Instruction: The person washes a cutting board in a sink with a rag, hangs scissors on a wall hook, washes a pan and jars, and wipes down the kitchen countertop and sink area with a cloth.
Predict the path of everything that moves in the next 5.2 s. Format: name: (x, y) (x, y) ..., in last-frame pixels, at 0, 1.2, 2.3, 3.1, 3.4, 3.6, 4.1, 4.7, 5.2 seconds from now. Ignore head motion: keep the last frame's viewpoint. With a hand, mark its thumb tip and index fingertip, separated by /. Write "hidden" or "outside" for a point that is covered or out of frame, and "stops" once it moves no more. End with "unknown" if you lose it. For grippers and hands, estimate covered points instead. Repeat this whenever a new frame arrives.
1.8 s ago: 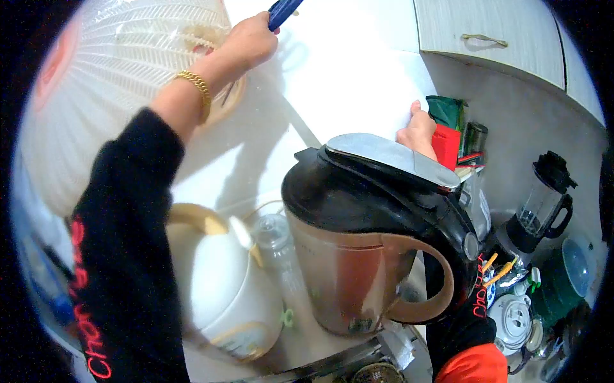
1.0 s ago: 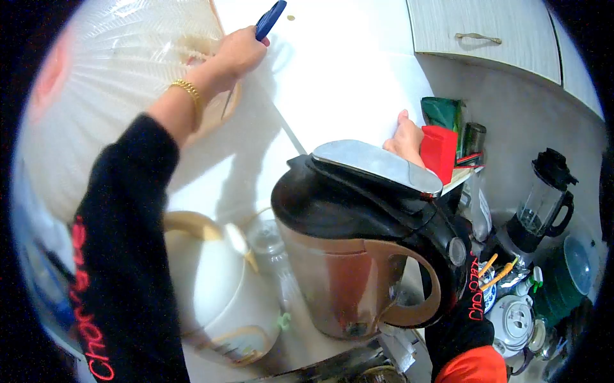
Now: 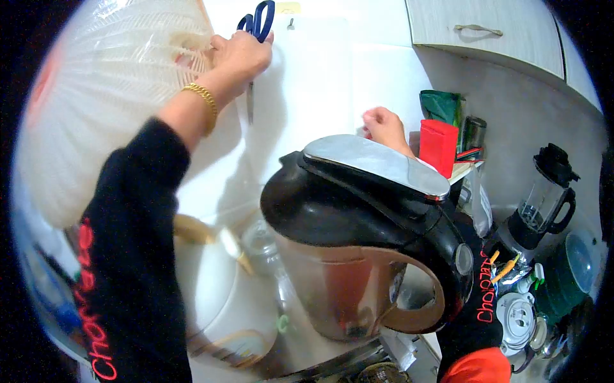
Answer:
blue-handled scissors: (253, 48) (315, 48) (292, 58) hidden hidden hidden hidden hidden hidden
left hand: (271, 33)/(243, 46) (287, 36)/(269, 31) unknown
right hand: (364, 116)/(364, 120) (323, 74)/(322, 62) (511, 203)/(505, 187) outside outside outside unknown

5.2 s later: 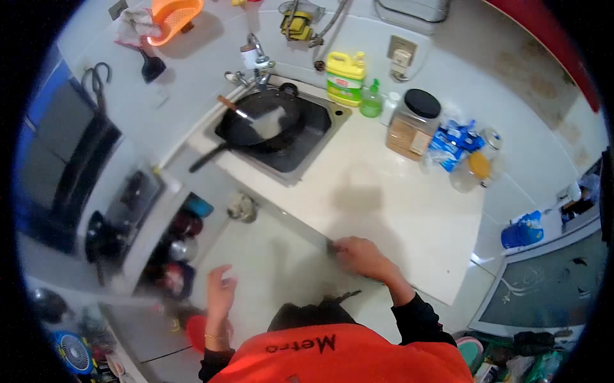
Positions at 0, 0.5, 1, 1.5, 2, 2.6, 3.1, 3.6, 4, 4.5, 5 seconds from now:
pale grey dishcloth: (270, 122) (270, 122) (270, 132) (262, 116) (276, 127) (261, 131) (261, 115) (253, 106) (257, 105) (254, 115) (237, 87)
left hand: (233, 279)/(228, 267) (212, 183)/(214, 174) (217, 125)/(221, 120) (252, 109)/(261, 109) (260, 126)/(264, 125) (247, 122)/(245, 117) (251, 111)/(257, 101) (259, 92)/(265, 98) (255, 85)/(266, 92) (262, 105)/(266, 103) (235, 64)/(254, 70)
right hand: (340, 255)/(337, 246) (256, 133)/(257, 130) (270, 114)/(279, 109) (248, 103)/(249, 104) (273, 129)/(278, 126) (261, 129)/(269, 128) (266, 109)/(262, 109) (241, 110)/(243, 113) (255, 110)/(258, 111) (243, 120)/(248, 119) (235, 90)/(230, 94)

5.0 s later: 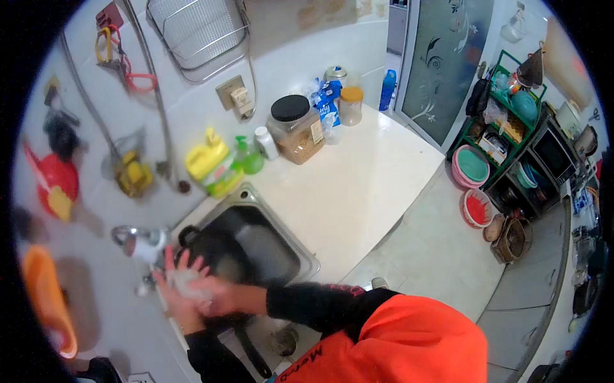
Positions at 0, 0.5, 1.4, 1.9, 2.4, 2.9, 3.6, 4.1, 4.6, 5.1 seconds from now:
pale grey dishcloth: (186, 282) (208, 286) (296, 197) (280, 106) (309, 146) (264, 182) (310, 193) (350, 170) (316, 201) (317, 195)
large clear jar with black lid: (296, 129) (296, 129) (296, 129) (296, 129) (296, 129) (296, 129) (301, 132) (297, 141) (271, 190) (272, 206)
left hand: (158, 266)/(178, 247) (195, 269)/(199, 268) (272, 206)/(273, 197) (297, 141)/(283, 133) (276, 167)/(271, 160) (255, 213)/(255, 211) (313, 128)/(295, 96) (308, 125)/(292, 100) (291, 151)/(257, 127) (282, 195)/(249, 147)
right hand: (190, 285)/(191, 295) (215, 296)/(211, 286) (291, 186)/(286, 183) (286, 110)/(281, 103) (322, 148)/(307, 140) (271, 192)/(260, 185) (317, 192)/(312, 191) (356, 180)/(345, 168) (305, 186)/(294, 184) (305, 178)/(289, 180)

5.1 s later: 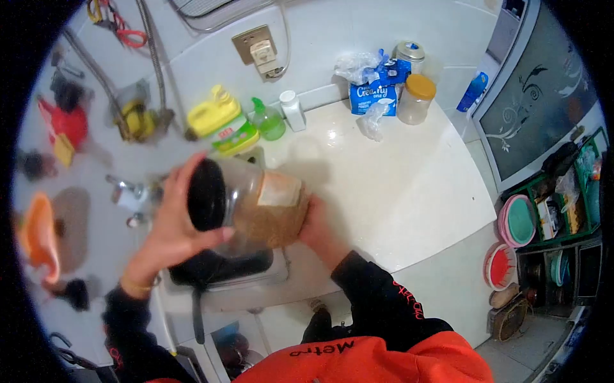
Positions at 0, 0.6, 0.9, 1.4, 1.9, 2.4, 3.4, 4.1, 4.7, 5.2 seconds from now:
pale grey dishcloth: (307, 213) (330, 125) (318, 150) (364, 159) (358, 196) (198, 235) (200, 234) (181, 231) (182, 242) (159, 244)
large clear jar with black lid: (249, 206) (215, 233) (220, 227) (306, 172) (307, 150) (299, 154) stops
left hand: (222, 231)/(200, 153) (191, 249)/(167, 186) (201, 238)/(178, 180) (304, 177)/(298, 118) (304, 185)/(291, 133) (190, 250)/(191, 245) (194, 250)/(195, 243) (171, 231)/(171, 218) (188, 232)/(188, 226) (157, 216)/(163, 206)
right hand: (300, 185)/(281, 180) (328, 131)/(331, 113) (321, 155)/(314, 149) (373, 172)/(365, 161) (359, 208)/(349, 191) (206, 222)/(204, 214) (211, 227)/(214, 223) (182, 226)/(180, 225) (186, 246)/(185, 241) (154, 242)/(159, 248)

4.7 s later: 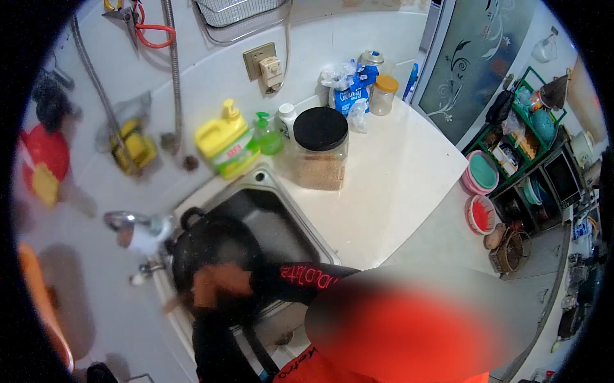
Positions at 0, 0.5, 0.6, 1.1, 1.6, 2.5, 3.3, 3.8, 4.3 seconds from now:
pale grey dishcloth: (209, 281) (195, 283) (195, 278) (206, 272) (207, 266) (469, 182) (491, 184) (499, 159) (491, 139)
crumpled clear plastic bag: (337, 76) (337, 76) (337, 76) (337, 76) (337, 76) (341, 71) (354, 127) (356, 130) (402, 115)
small clear plastic wrapper: (358, 116) (358, 116) (358, 116) (358, 116) (358, 116) (358, 116) (365, 133) hidden hidden
left hand: (214, 266)/(208, 262) (184, 250)/(186, 238) (187, 250)/(190, 244) (207, 269)/(206, 269) (192, 273)/(195, 270) (351, 80)/(337, 66) (355, 125)/(353, 122) (365, 121)/(358, 121) (413, 114)/(408, 112)
right hand: (215, 283)/(212, 279) (190, 281)/(198, 286) (196, 288)/(203, 289) (212, 275)/(210, 267) (215, 274)/(214, 266) (481, 172)/(472, 170) (501, 174)/(496, 174) (504, 155)/(500, 155) (496, 138)/(492, 138)

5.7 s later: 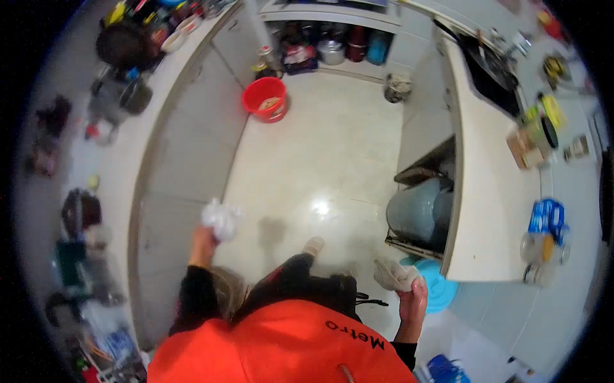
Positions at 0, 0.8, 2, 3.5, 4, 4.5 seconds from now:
pale grey dishcloth: (395, 276) (447, 195) hidden (448, 85) (477, 132) (537, 148)
large clear jar with black lid: (531, 142) (531, 142) (531, 142) (531, 142) (531, 142) (530, 123)
crumpled clear plastic bag: (221, 218) (269, 178) (401, 77) hidden hidden hidden
left hand: (213, 220)/(217, 217) (267, 177)/(266, 175) (403, 87)/(405, 83) (447, 86)/(455, 90) (461, 79)/(470, 81) (540, 118)/(539, 114)
right hand: (420, 276)/(417, 267) (462, 194)/(456, 190) (435, 134)/(431, 139) (450, 98)/(446, 99) (486, 145)/(487, 135) (535, 139)/(535, 139)

